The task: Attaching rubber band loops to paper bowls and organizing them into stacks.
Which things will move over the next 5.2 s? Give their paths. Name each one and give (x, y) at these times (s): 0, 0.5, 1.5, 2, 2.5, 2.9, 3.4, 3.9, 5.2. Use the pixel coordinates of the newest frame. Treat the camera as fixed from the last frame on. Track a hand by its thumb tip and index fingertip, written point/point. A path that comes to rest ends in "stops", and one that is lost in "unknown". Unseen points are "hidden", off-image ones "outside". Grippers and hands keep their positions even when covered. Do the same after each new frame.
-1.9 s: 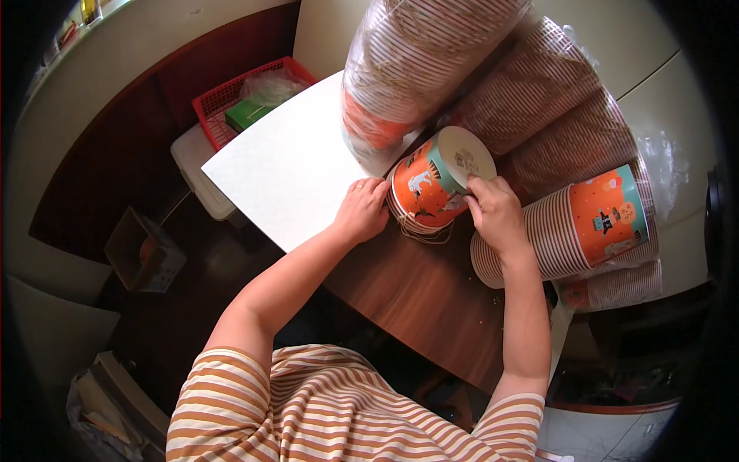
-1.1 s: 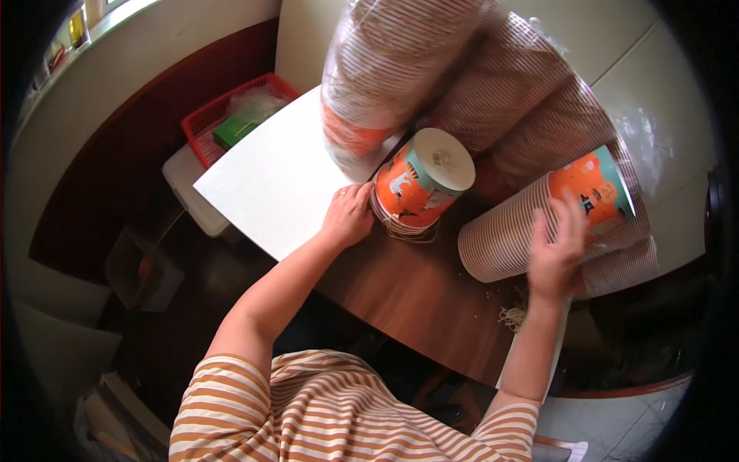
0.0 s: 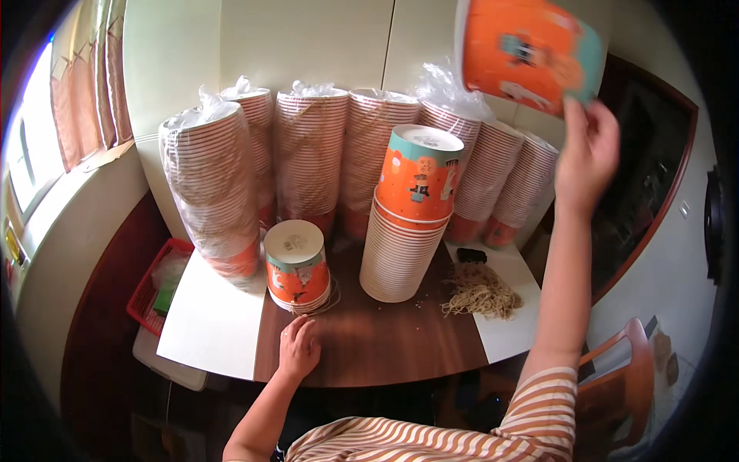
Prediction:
orange and teal paper bowl with white interior: (528, 54) (366, 327) (363, 340) stops
tan rubber band string: hidden hidden (485, 265) (527, 194) (538, 176) (533, 194) (458, 335) (420, 395) (378, 429)
left hand: (313, 340)/(312, 322) (338, 327)/(337, 305) (328, 339)/(318, 321) (316, 341)/(307, 321) (309, 334)/(301, 314) (307, 334)/(301, 313) (386, 374)/(390, 353) (388, 410)/(394, 411) (376, 429)/(380, 440)
right hand: (573, 102)/(580, 100) (419, 351)/(408, 345) (499, 239)/(500, 241) (546, 167)/(545, 172) (566, 148)/(560, 151) (548, 161)/(546, 166) (493, 305)/(490, 310) (479, 363)/(475, 369) (373, 439)/(366, 421)

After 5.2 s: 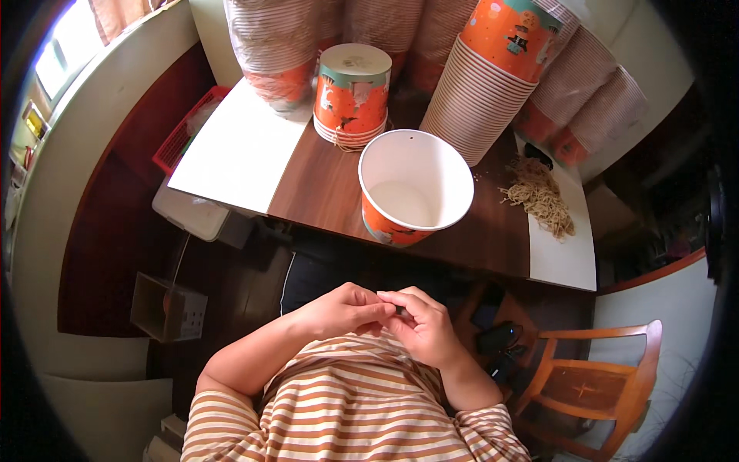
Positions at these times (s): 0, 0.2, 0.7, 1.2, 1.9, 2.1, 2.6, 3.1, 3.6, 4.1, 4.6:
orange and teal paper bowl with white interior: (413, 188) (413, 188) (413, 188) (413, 188) (413, 188) (413, 188) (413, 188) (413, 188) (417, 205) stops
tan rubber band string: (395, 310) (393, 306) (396, 305) (397, 298) (397, 291) (403, 288) (409, 288) (427, 271) (419, 171) (388, 177) (384, 175)
left hand: (393, 308)/(392, 327) (380, 288)/(392, 314) (392, 304)/(395, 312) (392, 301)/(391, 304) (375, 302)/(390, 287) (376, 300)/(392, 287) (381, 300)/(397, 287) (400, 252)/(416, 242) (379, 172)/(386, 159) (365, 176)/(370, 174) (364, 178)/(369, 174)
right hand: (385, 322)/(384, 294) (401, 308)/(401, 301) (403, 308)/(403, 300) (401, 297)/(403, 292) (399, 298)/(403, 290) (402, 298)/(405, 290) (406, 299)/(410, 288) (435, 272)/(437, 267) (421, 169)/(421, 172) (394, 177)/(396, 179) (389, 174)/(392, 176)

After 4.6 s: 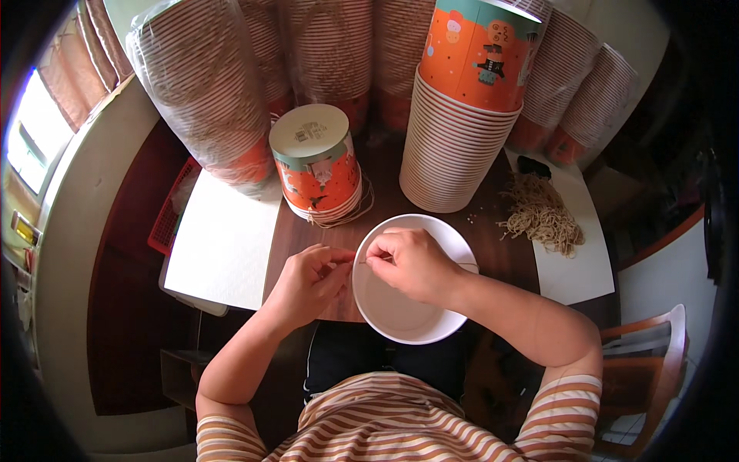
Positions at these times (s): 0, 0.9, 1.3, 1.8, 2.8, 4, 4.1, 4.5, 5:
orange and teal paper bowl with white interior: (413, 281) (414, 281) (414, 281) (414, 281) (415, 284) (404, 260) (404, 257) (389, 247) (375, 246)
tan rubber band string: (367, 262) (366, 261) (366, 262) (364, 263) (370, 316) (384, 316) (380, 318) (374, 310) (371, 312)
right hand: (372, 261)/(376, 260) (370, 257)/(376, 259) (372, 256)/(376, 259) (370, 257)/(377, 259) (390, 378)/(379, 363) (385, 342)/(387, 339) (386, 339)/(390, 335) (390, 312)/(389, 308) (382, 312)/(381, 305)

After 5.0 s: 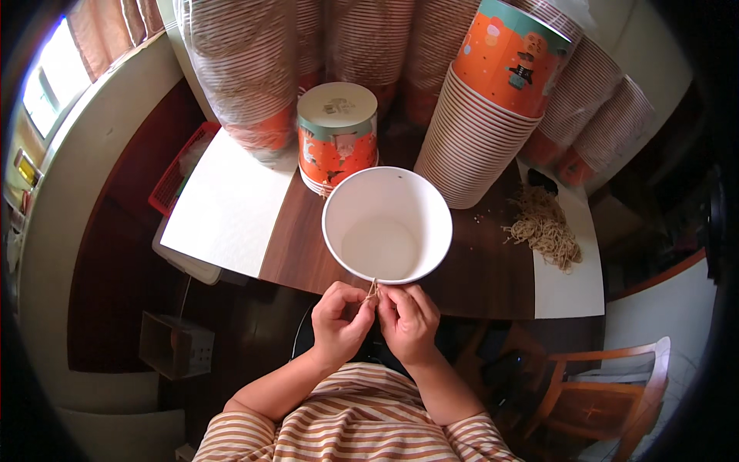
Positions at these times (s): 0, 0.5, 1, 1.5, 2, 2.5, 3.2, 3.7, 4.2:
orange and teal paper bowl with white interior: (387, 225) (361, 221) (361, 219) (362, 220) (360, 217) (362, 218) (349, 210) stops
tan rubber band string: (373, 291) (369, 288) (368, 287) (368, 284) (363, 282) (364, 282) (357, 281) (360, 281) (363, 291)
left hand: (370, 299)/(366, 295) (366, 290)/(368, 295) (370, 296)/(363, 289) (362, 296)/(362, 288) (352, 294)/(351, 291) (348, 288)/(348, 284) (351, 297)/(356, 292) (356, 306)/(360, 304) (361, 311)/(363, 311)
right hand: (384, 293)/(385, 285) (378, 286)/(372, 280) (382, 287)/(372, 281) (379, 287)/(368, 282) (367, 283)/(361, 278) (377, 280)/(374, 279) (372, 284)/(370, 280) (359, 290)/(356, 287) (365, 275)/(360, 275)

